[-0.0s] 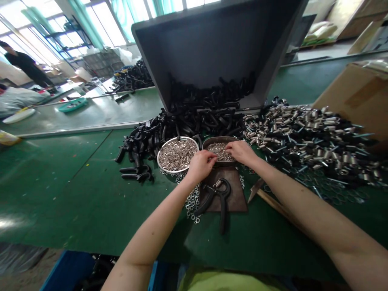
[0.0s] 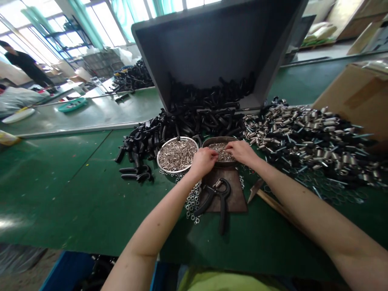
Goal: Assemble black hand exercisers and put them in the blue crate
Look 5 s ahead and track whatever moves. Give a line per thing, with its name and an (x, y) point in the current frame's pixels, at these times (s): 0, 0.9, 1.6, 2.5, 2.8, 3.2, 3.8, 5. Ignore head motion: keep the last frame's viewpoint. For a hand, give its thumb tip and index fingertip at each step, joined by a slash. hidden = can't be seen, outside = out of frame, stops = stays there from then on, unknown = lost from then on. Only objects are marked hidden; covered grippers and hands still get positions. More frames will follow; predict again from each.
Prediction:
wooden-handled hammer: (276, 205) (276, 205) (276, 205) (276, 205) (276, 205) (279, 209) (243, 190) (241, 203)
left hand: (217, 158)/(218, 157) (220, 152)/(220, 152) (222, 150)/(218, 153) (219, 155)/(219, 155) (219, 162)/(216, 161) (222, 196)/(218, 194) (222, 195)/(215, 190) (211, 202)/(207, 199)
right hand: (227, 150)/(225, 151) (224, 178)/(224, 178) (221, 180)/(221, 180) (235, 177)/(234, 177) (243, 182)/(241, 183) (279, 215)/(283, 208) (251, 193)/(242, 182) (253, 213)/(240, 199)

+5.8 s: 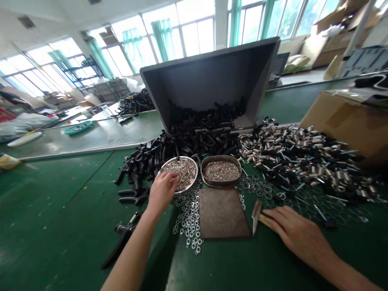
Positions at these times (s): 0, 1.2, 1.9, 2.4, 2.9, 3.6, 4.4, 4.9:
wooden-handled hammer: (267, 221) (327, 268) stops
black slotted exerciser handle: hidden (157, 213) (177, 237) (171, 227) (192, 228) (211, 239) (230, 240) (219, 233)
steel spring: hidden hidden hidden (274, 160) (267, 161) (229, 220) (230, 224) (220, 216)
left hand: (177, 178)/(178, 179) (168, 217)/(167, 212) (169, 240)/(175, 231) (186, 222)/(183, 216) (206, 218)/(201, 213) (224, 233)/(224, 228) (246, 246)/(236, 242) (229, 233)/(227, 236)
right hand: (269, 219)/(264, 214) (264, 153)/(269, 151) (272, 159)/(276, 163) (272, 156)/(276, 155) (267, 156)/(272, 155) (228, 221)/(227, 213) (229, 225)/(225, 223) (244, 188)/(246, 192)

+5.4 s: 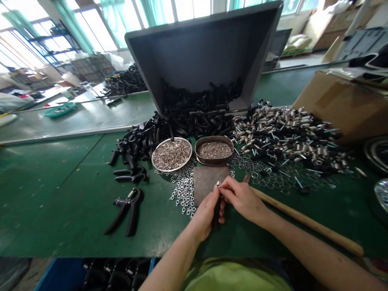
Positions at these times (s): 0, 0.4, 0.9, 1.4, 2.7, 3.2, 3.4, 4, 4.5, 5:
black slotted exerciser handle: (217, 206) (218, 206) (218, 199) (206, 198) (198, 197) (195, 188) (205, 193) (208, 194) stops
steel spring: (218, 184) (219, 185) (220, 184) (205, 182) (190, 182) (197, 174) (208, 182) (210, 183) (212, 183) hidden
adjusting screw with black knob: hidden hidden hidden (247, 154) (206, 193) (203, 190) (208, 196) (211, 196) (212, 197) hidden
left hand: (216, 185)/(225, 201) (220, 188)/(225, 202) (224, 193)/(224, 203) (208, 184)/(214, 194) (198, 186)/(200, 191) (210, 194)/(195, 184) (214, 201)/(204, 187) (216, 204)/(207, 187) (215, 204)/(206, 188) (215, 203)/(205, 190)
right hand: (220, 188)/(221, 193) (222, 190)/(222, 194) (225, 193)/(224, 196) (248, 156)/(252, 155) (210, 194)/(207, 189) (200, 174)/(204, 182) (183, 157)/(182, 159) (176, 158)/(175, 159) (208, 175)/(205, 177) (208, 190)/(204, 191)

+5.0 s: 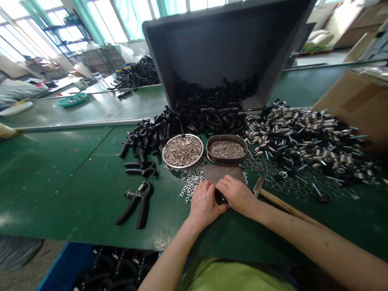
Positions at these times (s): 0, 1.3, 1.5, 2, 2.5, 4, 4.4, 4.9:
wooden-handled hammer: (288, 209) (288, 209) (288, 209) (288, 209) (288, 209) (305, 225) (319, 227) (319, 227)
black slotted exerciser handle: (219, 197) (211, 199) (212, 201) (216, 196) (222, 197) (226, 192) (249, 207) (239, 207)
black hooked exerciser handle: hidden hidden hidden hidden hidden hidden (147, 170) (177, 180)
steel spring: hidden (221, 178) (216, 178) (224, 177) (231, 185) (232, 176) (243, 178) (239, 176)
adjusting screw with black knob: hidden (210, 183) (207, 184) (218, 192) (227, 200) (235, 196) (257, 192) (258, 193)
left hand: (228, 205)/(218, 191) (209, 179)/(214, 185) (203, 179)/(213, 187) (221, 189)/(220, 182) (231, 209)/(222, 190) (243, 206)/(226, 188) (151, 173)/(160, 166) (185, 178)/(179, 173)
right hand: (222, 190)/(217, 191) (232, 154)/(231, 153) (228, 178)/(228, 179) (227, 184)/(228, 187) (252, 193)/(254, 190) (266, 207)/(261, 191) (243, 189)/(243, 185) (244, 187)/(239, 185)

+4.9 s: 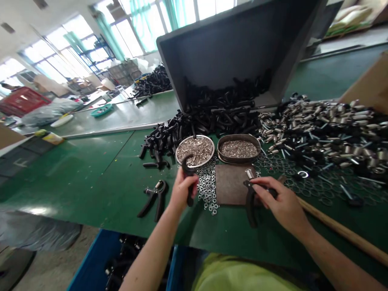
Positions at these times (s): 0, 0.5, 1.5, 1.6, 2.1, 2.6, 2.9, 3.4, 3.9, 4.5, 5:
wooden-handled hammer: (333, 226) (333, 226) (333, 226) (333, 226) (333, 226) (333, 226) (333, 226) (333, 226) (293, 197) (260, 187) (267, 199)
black slotted exerciser handle: (250, 205) (252, 224) (247, 233) (247, 233) (240, 208) stops
black hooked exerciser handle: (189, 178) (231, 193) (227, 209) (228, 209) (222, 199) (222, 199) (222, 199) (222, 199) (227, 186) (228, 188) (225, 191)
steel spring: (249, 174) (245, 186) (240, 203) (241, 202) (234, 183) (234, 183) (234, 183) (234, 183) (235, 183) (234, 183) hidden
adjusting screw with black knob: (270, 192) (265, 206) hidden hidden (247, 194) stops
left hand: (196, 175)/(191, 172) (258, 210)/(240, 191) (248, 229)/(231, 192) (248, 227)/(234, 190) (199, 161)/(199, 159) (193, 154)/(193, 155) (203, 163)/(201, 162) (227, 190)/(229, 188) (233, 190)/(235, 191) (231, 194)/(232, 190) (227, 198)/(224, 197)
right hand: (255, 185)/(250, 184) (253, 195)/(248, 200) (234, 205)/(237, 209) (235, 203)/(236, 205) (214, 160)/(215, 163) (201, 152)/(199, 152) (218, 160)/(217, 163) (232, 175)/(228, 174) (279, 196)/(284, 192) (262, 187)/(254, 183) (265, 204)/(254, 191)

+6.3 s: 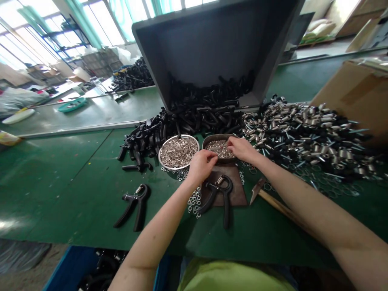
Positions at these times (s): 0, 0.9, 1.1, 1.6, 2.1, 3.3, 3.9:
wooden-handled hammer: (282, 209) (282, 209) (282, 209) (282, 209) (287, 207) (248, 199) (262, 201)
black slotted exerciser handle: (209, 199) (209, 199) (209, 199) (209, 198) (207, 204) (212, 195) (191, 190)
black hooked exerciser handle: (227, 200) (227, 200) (227, 200) (226, 202) (226, 200) (227, 202) (204, 195)
steel spring: (219, 182) (219, 182) (219, 182) (220, 180) (221, 179) hidden (200, 176)
left hand: (217, 159)/(218, 157) (216, 151)/(216, 149) (210, 161)/(209, 160) (220, 190)/(219, 190) (221, 190)/(221, 188) (214, 199)/(210, 198) (193, 192)/(190, 191)
right hand: (230, 148)/(228, 148) (224, 176)/(223, 177) (224, 176)/(223, 177) (229, 179)/(227, 176) (282, 205)/(284, 205) (261, 205)/(246, 190) (265, 205)/(257, 190)

